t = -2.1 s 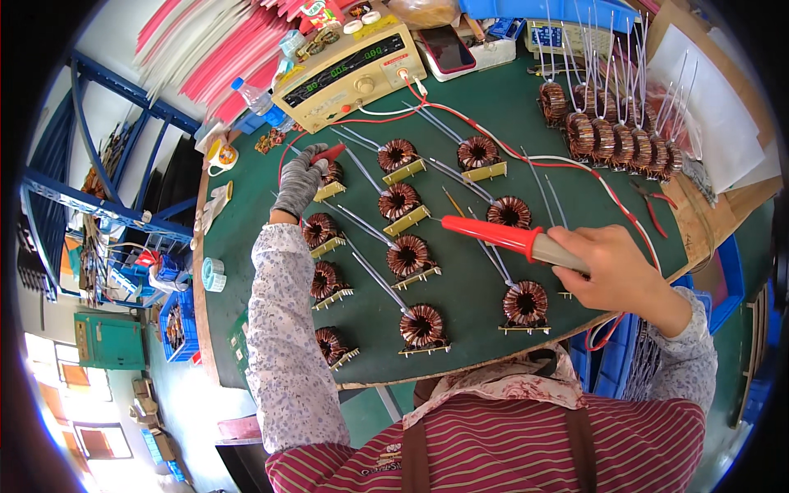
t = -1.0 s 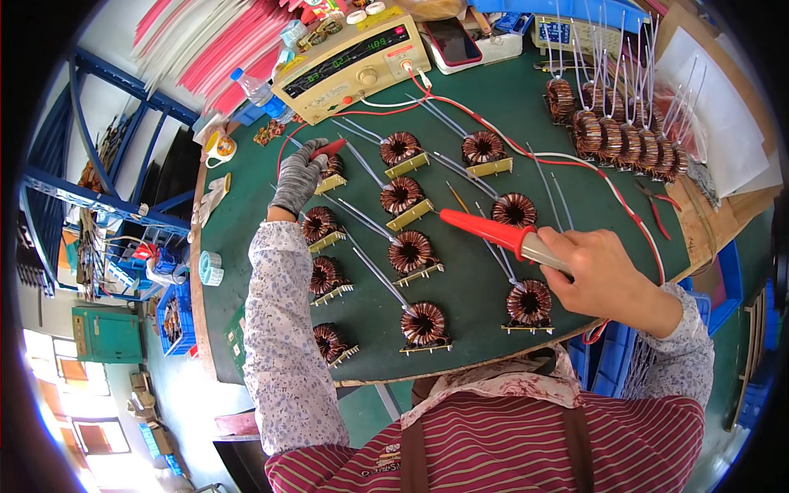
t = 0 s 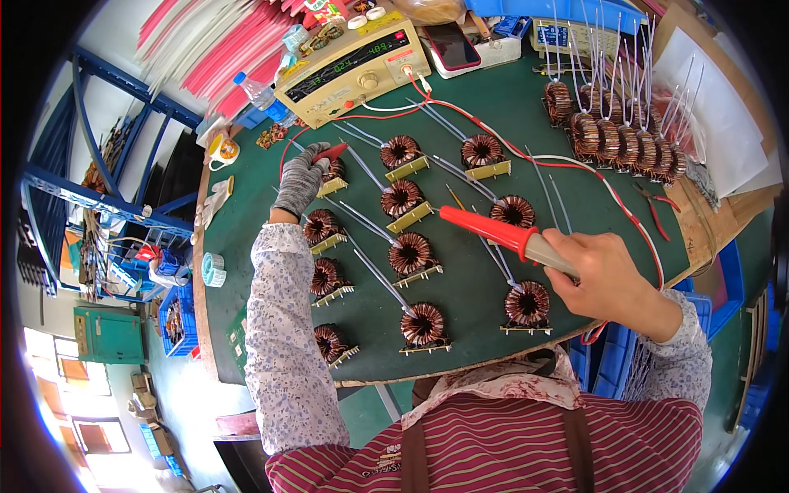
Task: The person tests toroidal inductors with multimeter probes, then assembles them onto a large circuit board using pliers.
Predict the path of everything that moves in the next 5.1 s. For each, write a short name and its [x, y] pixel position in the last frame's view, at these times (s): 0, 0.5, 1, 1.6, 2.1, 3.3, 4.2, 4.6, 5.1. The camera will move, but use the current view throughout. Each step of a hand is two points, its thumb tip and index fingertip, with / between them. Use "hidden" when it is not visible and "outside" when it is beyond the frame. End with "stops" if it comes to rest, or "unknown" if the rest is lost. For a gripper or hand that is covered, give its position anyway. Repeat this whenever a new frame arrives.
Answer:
large red and grey test probe: [512, 237] [515, 235] [522, 197] [496, 192] [490, 195] [492, 194] [496, 194] [506, 209] [603, 332]
small red test clip with lead: [333, 152] [333, 151] [323, 131] [332, 131] [332, 132] [332, 133] [332, 134] [325, 132] [431, 212]
left hand: [327, 161]/[329, 148] [326, 161]/[328, 148] [319, 139]/[319, 127] [326, 137]/[328, 125] [325, 139]/[327, 127] [326, 140]/[327, 129] [326, 141]/[326, 129] [319, 141]/[319, 128] [419, 227]/[423, 204]
right hand: [557, 271]/[551, 240] [559, 271]/[553, 237] [563, 232]/[559, 203] [533, 226]/[531, 198] [523, 226]/[527, 207] [526, 228]/[528, 202] [528, 231]/[528, 199] [550, 243]/[548, 215] [640, 364]/[641, 330]

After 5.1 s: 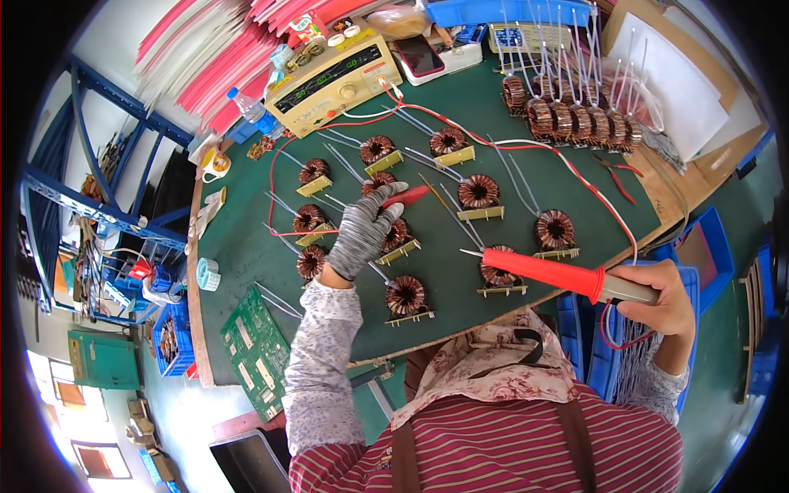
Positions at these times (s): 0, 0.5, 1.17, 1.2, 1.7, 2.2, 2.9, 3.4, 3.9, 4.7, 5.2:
large red and grey test probe: [577, 281] [595, 317] [601, 323] [601, 324] [609, 311] [600, 319] [601, 322] [601, 316] [607, 322] [611, 327] [611, 328]
left hand: [398, 210]/[401, 190] [417, 205]/[419, 186] [413, 206]/[415, 187] [412, 207]/[414, 187] [404, 205]/[404, 186] stops
right hand: [621, 307]/[614, 273] [636, 348]/[627, 321] [641, 354]/[632, 325] [641, 355]/[632, 325] [642, 334]/[636, 313] [631, 339]/[625, 319] [636, 348]/[629, 317] [638, 342]/[632, 313] [643, 351]/[641, 319] [645, 356]/[646, 324] [648, 360]/[650, 325]

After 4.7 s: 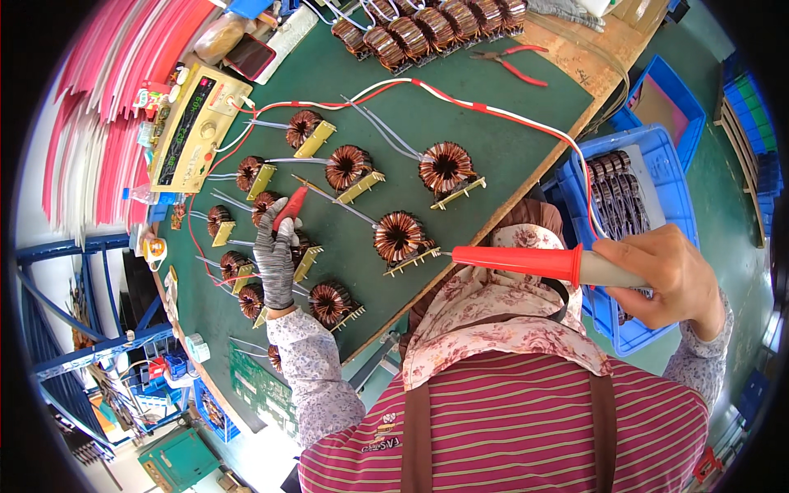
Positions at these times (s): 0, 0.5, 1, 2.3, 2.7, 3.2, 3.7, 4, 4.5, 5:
large red and grey test probe: [556, 264] [555, 265] [558, 238] [473, 186] [471, 184] [471, 184] [474, 186] [475, 186] [478, 186] [473, 177]
small red test clip with lead: [292, 207] [292, 207] [256, 187] [263, 180] stops
left hand: [288, 219]/[284, 201] [288, 219]/[284, 200] [252, 204]/[245, 187] [260, 192]/[255, 178] stops
right hand: [618, 284]/[602, 249] [623, 289]/[609, 251] [626, 266]/[613, 222] [541, 209]/[535, 185] [540, 203]/[531, 182] [539, 207]/[532, 183] [543, 209]/[532, 182] [544, 210]/[533, 182] [550, 212]/[525, 170] [549, 201]/[529, 167]

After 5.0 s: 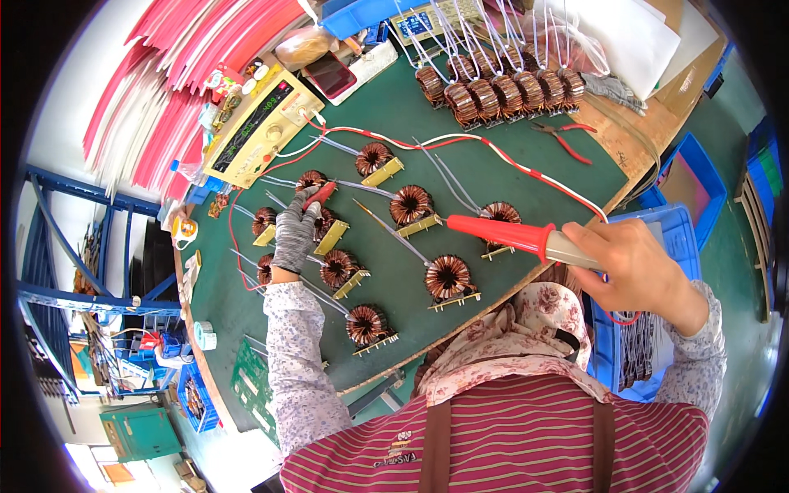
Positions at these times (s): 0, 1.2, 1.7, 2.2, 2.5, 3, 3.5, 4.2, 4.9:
large red and grey test probe: [528, 238] [471, 176] [473, 179] [475, 178] [474, 177] [474, 174] [473, 173] [478, 173] [615, 298]
small red test clip with lead: [322, 194] [309, 152] [310, 154] [310, 154] [309, 153] [311, 153] [312, 153] [311, 153] [430, 162]
left hand: [317, 205]/[315, 190] [306, 158]/[305, 150] [306, 159]/[305, 150] [305, 159]/[307, 150] [306, 159]/[306, 149] [307, 160]/[308, 150] [308, 160]/[309, 149] [307, 159]/[307, 149] [418, 171]/[426, 151]
right hand: [583, 266]/[573, 237] [512, 200]/[514, 184] [516, 200]/[507, 175] [519, 197]/[510, 173] [518, 196]/[509, 173] [519, 195]/[509, 173] [517, 194]/[521, 181] [524, 199]/[526, 182] [653, 336]/[647, 301]

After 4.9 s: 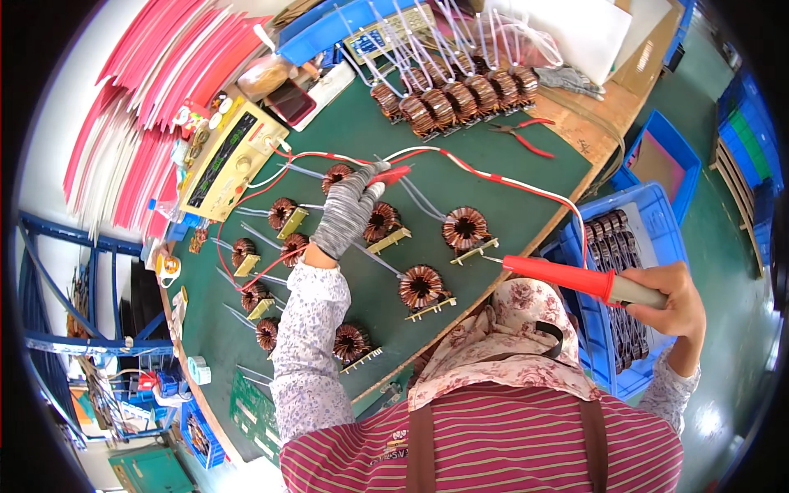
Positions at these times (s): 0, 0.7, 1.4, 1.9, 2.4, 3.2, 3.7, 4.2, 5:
large red and grey test probe: [590, 282] [586, 274] [587, 274] [590, 275] [594, 276] [604, 271] [480, 159] [458, 159] [454, 162]
small red test clip with lead: [391, 176] [374, 182] [377, 182] [376, 181] [377, 182] [377, 180] [338, 184] [204, 351] [221, 355]
left hand: [381, 186]/[387, 165] [367, 191]/[371, 176] [368, 191]/[373, 174] [367, 191]/[371, 173] [368, 191]/[371, 175] [370, 191]/[372, 177] [327, 206]/[322, 177] [204, 357]/[199, 346] [205, 358]/[199, 355]
right hand: [636, 313]/[625, 280] [622, 299]/[614, 277] [624, 300]/[616, 271] [628, 304]/[620, 272] [631, 303]/[625, 271] [642, 299]/[635, 266] [512, 188]/[511, 160] [508, 186]/[502, 145] [508, 208]/[502, 184]

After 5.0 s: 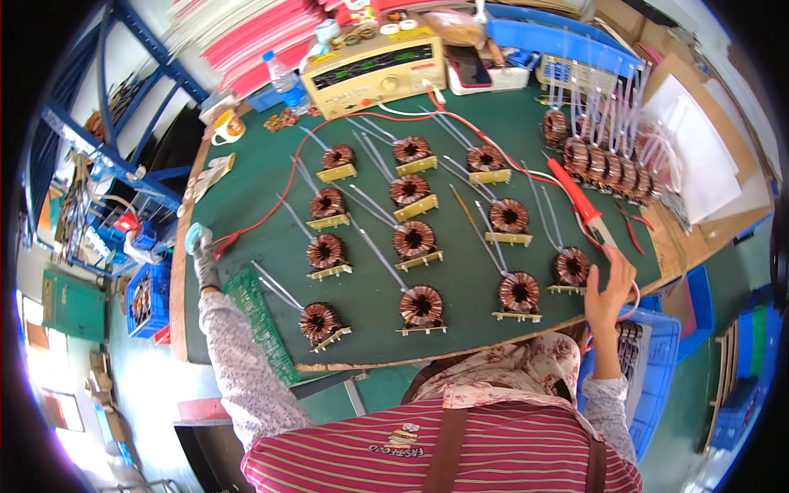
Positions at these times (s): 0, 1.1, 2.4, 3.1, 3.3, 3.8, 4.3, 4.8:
large green circuit board: [261, 323] [247, 355] [242, 375] [225, 379] [337, 362] [449, 310] [461, 324] [446, 312]
copper toroidal inductor on yellow base: [571, 267] [571, 267] [571, 267] [571, 267] [571, 267] [571, 267] [571, 267] [585, 303]
left hand: [204, 237]/[199, 231] [233, 349]/[219, 343] [228, 374]/[237, 361] [204, 401]/[204, 379] [298, 386]/[296, 354] [424, 369]/[426, 344] [413, 360]/[415, 333] [429, 373]/[416, 339]
right hand: [599, 268]/[609, 247] [595, 273]/[589, 260] [603, 262]/[599, 250] [595, 268]/[593, 256] [596, 262]/[593, 255] [595, 259]/[591, 254] [551, 275]/[561, 239] [578, 294]/[588, 279]

